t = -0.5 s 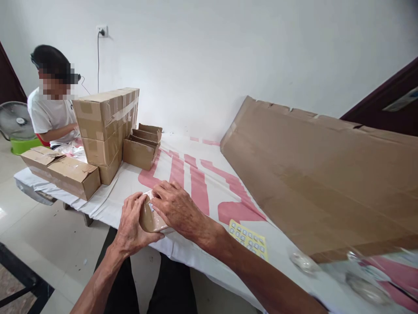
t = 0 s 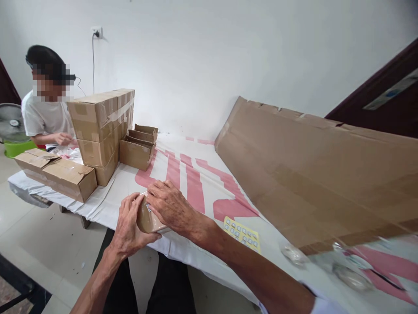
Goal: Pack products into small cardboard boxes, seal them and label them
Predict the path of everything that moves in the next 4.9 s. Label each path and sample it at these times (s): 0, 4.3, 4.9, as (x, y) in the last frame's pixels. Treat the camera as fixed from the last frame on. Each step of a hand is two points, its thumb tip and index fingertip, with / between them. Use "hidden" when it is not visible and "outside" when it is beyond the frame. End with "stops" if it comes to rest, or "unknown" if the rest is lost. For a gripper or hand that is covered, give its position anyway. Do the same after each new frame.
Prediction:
small taped cardboard box: (150, 216) (134, 203) (144, 211)
yellow sticker label sheet: (242, 235) (244, 237) (245, 245)
left hand: (153, 234)/(145, 197) (125, 217)/(118, 194) (125, 224)/(115, 197)
right hand: (147, 203)/(146, 204) (229, 231)/(228, 237) (192, 214)/(190, 215)

